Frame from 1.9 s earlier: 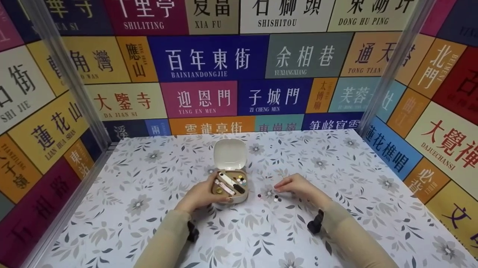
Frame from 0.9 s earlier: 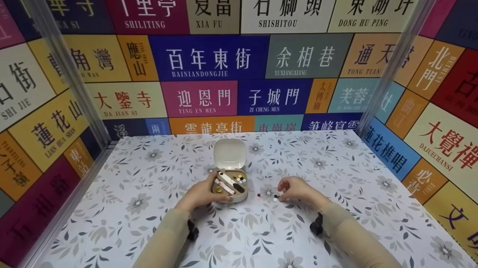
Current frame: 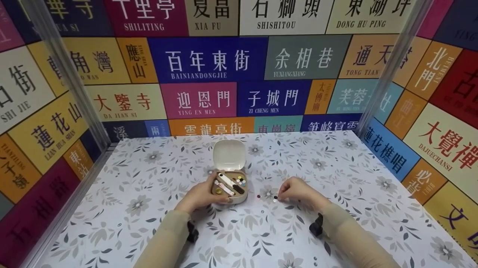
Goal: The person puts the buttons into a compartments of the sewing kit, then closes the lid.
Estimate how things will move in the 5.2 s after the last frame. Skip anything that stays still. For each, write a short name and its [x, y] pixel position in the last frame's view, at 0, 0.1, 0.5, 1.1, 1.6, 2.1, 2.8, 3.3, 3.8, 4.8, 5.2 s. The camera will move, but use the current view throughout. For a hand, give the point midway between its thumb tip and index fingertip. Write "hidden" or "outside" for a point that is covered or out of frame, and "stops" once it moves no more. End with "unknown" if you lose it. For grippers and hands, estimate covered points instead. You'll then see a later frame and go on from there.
gray-blue button: [279, 198] [279, 198] [278, 194] [277, 184] [275, 179] [272, 179] [269, 177] [265, 173] [261, 172] [258, 168] [256, 168]
right hand: [284, 194] [284, 193] [283, 189] [282, 179] [280, 174] [278, 175] [275, 171] [271, 168] [267, 167] [263, 163] [262, 163]

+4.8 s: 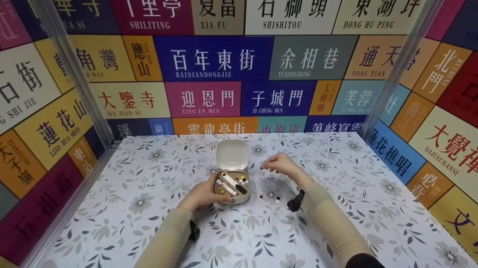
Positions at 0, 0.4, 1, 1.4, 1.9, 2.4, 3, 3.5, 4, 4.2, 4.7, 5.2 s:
gray-blue button: [261, 168] [260, 168] [255, 166] [251, 167] [250, 169] [246, 171] [243, 173] [241, 175] stops
right hand: [266, 163] [265, 163] [260, 163] [257, 163] [255, 165] [251, 167] [247, 169] stops

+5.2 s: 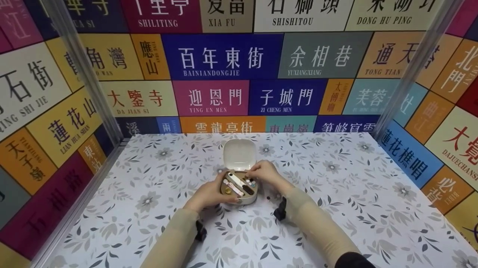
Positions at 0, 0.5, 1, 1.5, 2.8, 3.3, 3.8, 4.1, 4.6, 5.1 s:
black button: [286, 199] [286, 199] [286, 199] [286, 199] [285, 200] [286, 199] [287, 199] [287, 197] [286, 192] [285, 185]
right hand: [252, 172] [253, 170] [265, 167] [277, 174] [292, 196] [293, 196] [293, 194] [293, 192] [292, 188] [291, 180]

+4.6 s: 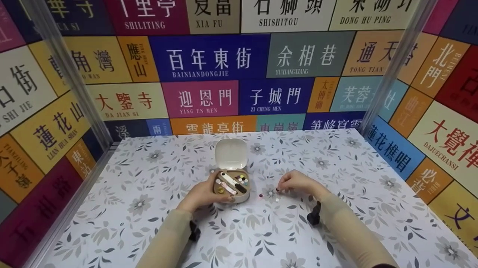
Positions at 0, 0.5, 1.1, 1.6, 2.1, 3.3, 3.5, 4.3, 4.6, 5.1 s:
black button: [278, 189] [276, 182] [273, 176] [272, 175] [270, 174] [264, 172] [263, 171] [259, 171] [255, 171] [251, 172]
right hand: [283, 185] [282, 177] [280, 172] [279, 170] [277, 170] [269, 167] [268, 167] [263, 166] [261, 166] [256, 167]

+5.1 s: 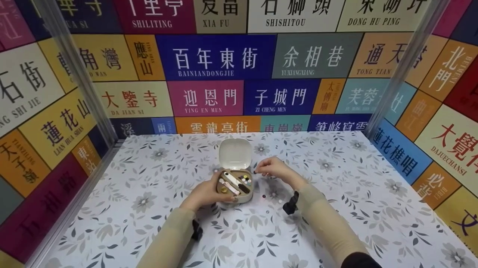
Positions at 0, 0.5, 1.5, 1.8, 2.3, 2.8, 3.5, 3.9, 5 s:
black button: [255, 172] [252, 172] [245, 174] [243, 175] [242, 175] [240, 176] [239, 176] [239, 176] hidden
right hand: [260, 167] [256, 168] [250, 170] [248, 170] [247, 168] [245, 170] [244, 171] [243, 170] [248, 170]

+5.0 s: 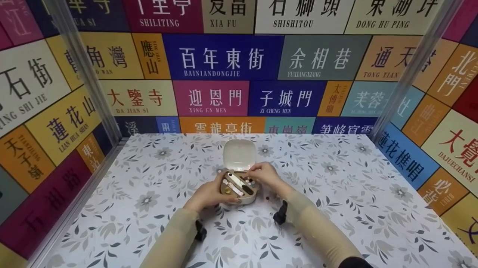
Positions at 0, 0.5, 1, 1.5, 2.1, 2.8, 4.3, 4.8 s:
right hand: [252, 171] [266, 173] [272, 182] [272, 191] [273, 194] [274, 195] [275, 189] [275, 188]

